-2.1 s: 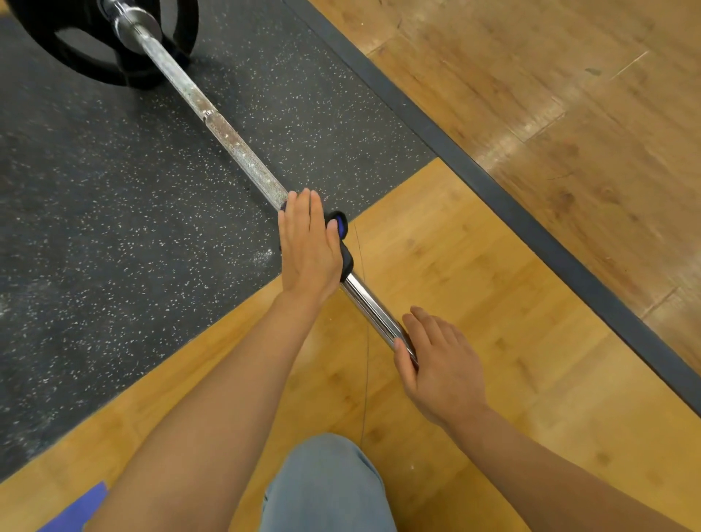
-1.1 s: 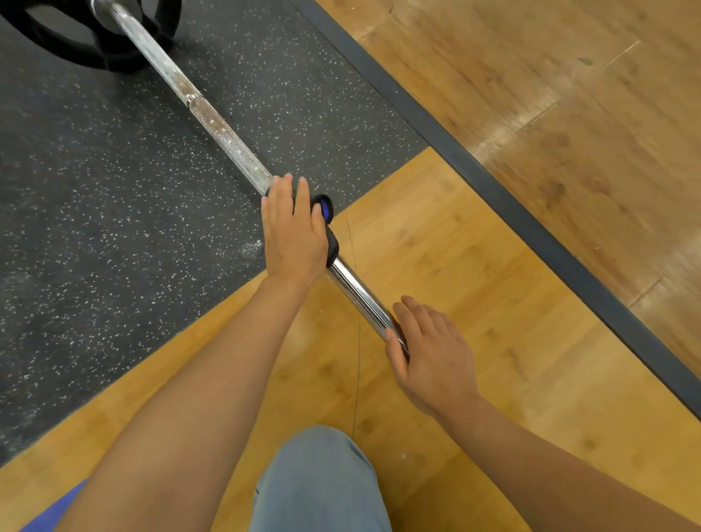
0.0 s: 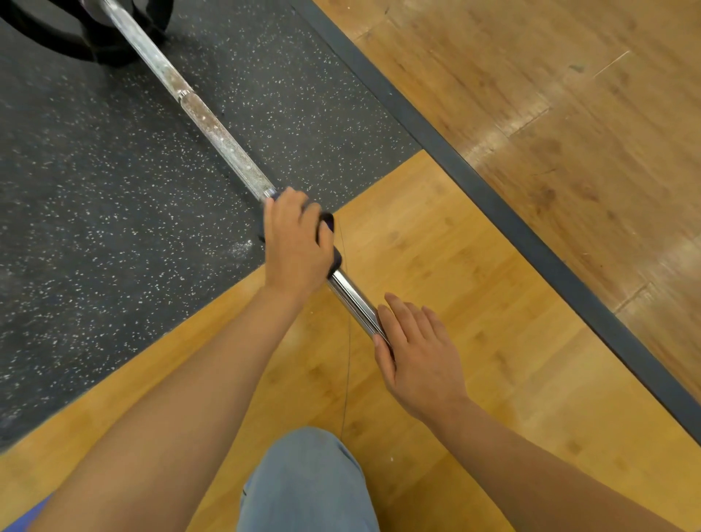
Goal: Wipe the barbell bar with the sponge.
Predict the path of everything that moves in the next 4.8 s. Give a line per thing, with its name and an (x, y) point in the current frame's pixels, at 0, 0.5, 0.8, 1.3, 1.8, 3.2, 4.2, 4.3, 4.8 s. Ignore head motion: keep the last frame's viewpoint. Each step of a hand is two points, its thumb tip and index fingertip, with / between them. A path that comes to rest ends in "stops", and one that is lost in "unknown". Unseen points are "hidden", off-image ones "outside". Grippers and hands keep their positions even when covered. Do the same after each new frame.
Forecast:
black and blue sponge: (319, 237) (321, 239) (331, 262) (320, 250) (333, 266) (285, 196) (265, 185) (274, 192) (269, 190)
left hand: (317, 220)/(313, 222) (322, 222)/(317, 225) (336, 238)/(326, 243) (322, 227)/(313, 237) (333, 243)/(327, 237) (283, 166)/(271, 167) (256, 155)/(231, 122) (269, 166)/(236, 130) (262, 167)/(250, 137)
right hand: (379, 332)/(385, 307) (381, 331)/(387, 306) (380, 332)/(385, 308) (378, 330)/(384, 306) (379, 330)/(385, 307) (317, 233)/(330, 232) (272, 227)/(298, 199) (268, 228)/(291, 192) (284, 228)/(304, 202)

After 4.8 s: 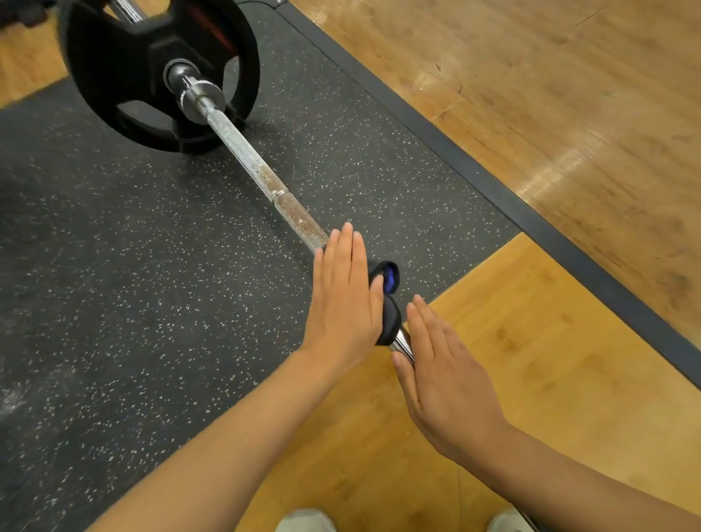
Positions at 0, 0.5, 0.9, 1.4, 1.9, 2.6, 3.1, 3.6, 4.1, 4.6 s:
black and blue sponge: (378, 299) (362, 278) (368, 284) (374, 289) (371, 283) (345, 242) (341, 239) (358, 264) (358, 259) (340, 229)
left hand: (375, 276)/(355, 237) (357, 253)/(343, 228) (364, 258)/(353, 237) (369, 262)/(358, 241) (367, 256)/(353, 233) (335, 217)/(333, 221) (332, 213)/(329, 211) (354, 240)/(340, 212) (354, 236)/(328, 200) (330, 207)/(318, 184)

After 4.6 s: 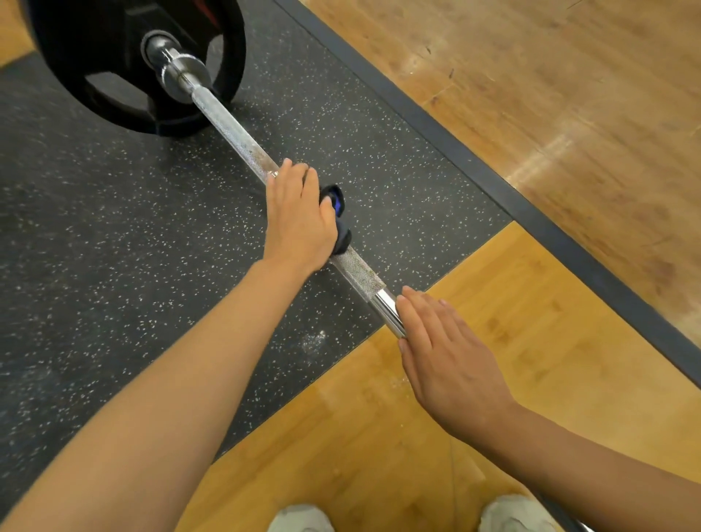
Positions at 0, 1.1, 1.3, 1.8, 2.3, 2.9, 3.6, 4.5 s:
black and blue sponge: (330, 219) (333, 220) (363, 262) (355, 255) (363, 266) (350, 259) (365, 266) (314, 201)
left hand: (318, 196)/(305, 171) (321, 192)/(298, 160) (358, 239)/(330, 199) (350, 232)/(328, 196) (359, 236)/(339, 200) (344, 238)/(331, 202) (360, 233)/(337, 196) (301, 175)/(274, 148)

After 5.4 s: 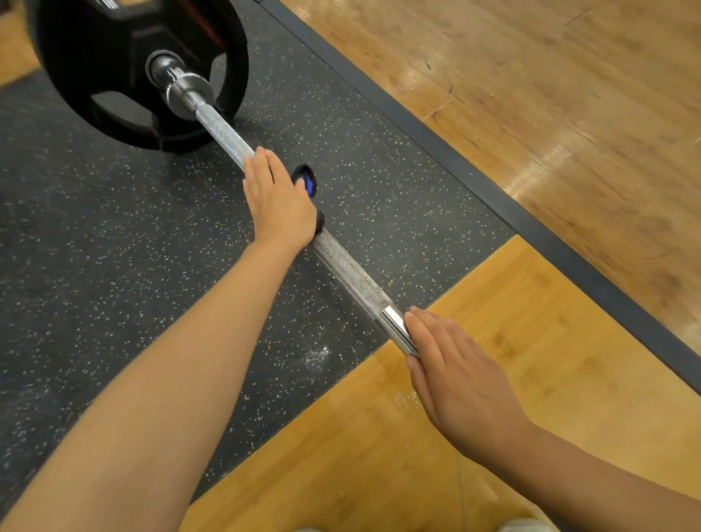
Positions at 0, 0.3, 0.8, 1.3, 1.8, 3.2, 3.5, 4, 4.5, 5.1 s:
black and blue sponge: (303, 199) (301, 202) (321, 230) (283, 171) (270, 163) (297, 192) (333, 247) (327, 240) (330, 246) (204, 184)
left hand: (293, 178)/(258, 149) (289, 179)/(257, 149) (312, 200)/(296, 170) (274, 151)/(242, 123) (261, 144)/(226, 116) (287, 168)/(277, 151) (330, 224)/(331, 214) (328, 221)/(327, 206) (328, 211)/(328, 215) (201, 123)/(204, 151)
right hand: (411, 354)/(410, 315) (409, 357)/(406, 317) (409, 356)/(408, 317) (407, 357)/(407, 317) (407, 357)/(404, 317) (411, 353)/(408, 316) (410, 352)/(407, 315) (411, 353)/(408, 316) (410, 361)/(408, 320) (368, 267)/(378, 240)

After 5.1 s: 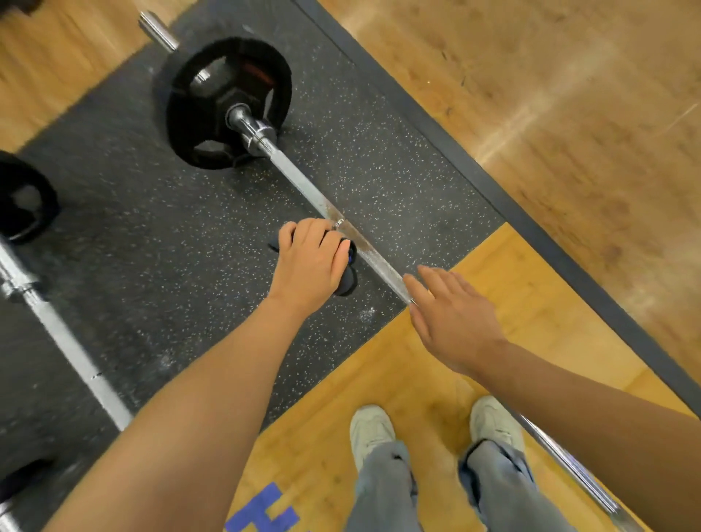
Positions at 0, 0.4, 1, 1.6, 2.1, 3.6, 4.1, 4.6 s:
black and blue sponge: (336, 263) (308, 245) (323, 223) (329, 207) (325, 201) (318, 190) stops
left hand: (336, 238)/(329, 241) (318, 203)/(304, 215) (325, 199)/(319, 203) (330, 181)/(327, 184) (321, 179)/(313, 164) (313, 174)/(311, 164) (315, 174)/(316, 175) (311, 166)/(310, 177)
right hand: (415, 301)/(417, 281) (378, 269)/(381, 254) (355, 251)/(360, 230) (354, 247)/(362, 224) stops

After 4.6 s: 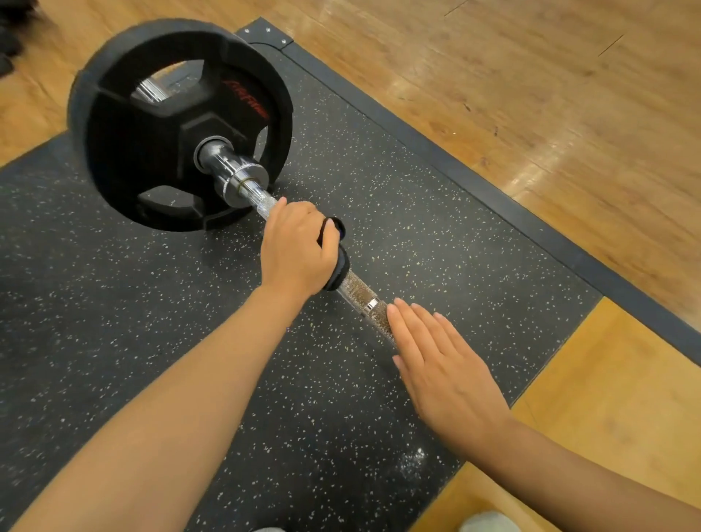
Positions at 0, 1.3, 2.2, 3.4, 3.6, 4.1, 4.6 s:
black and blue sponge: (326, 253) (334, 265) (329, 261) (300, 229) (295, 228) (280, 203) (281, 202)
left hand: (321, 216)/(317, 235) (328, 231)/(316, 206) (331, 231)/(325, 206) (298, 205)/(283, 176) (293, 205)/(269, 174) (282, 201)/(285, 177) (277, 195)/(278, 172)

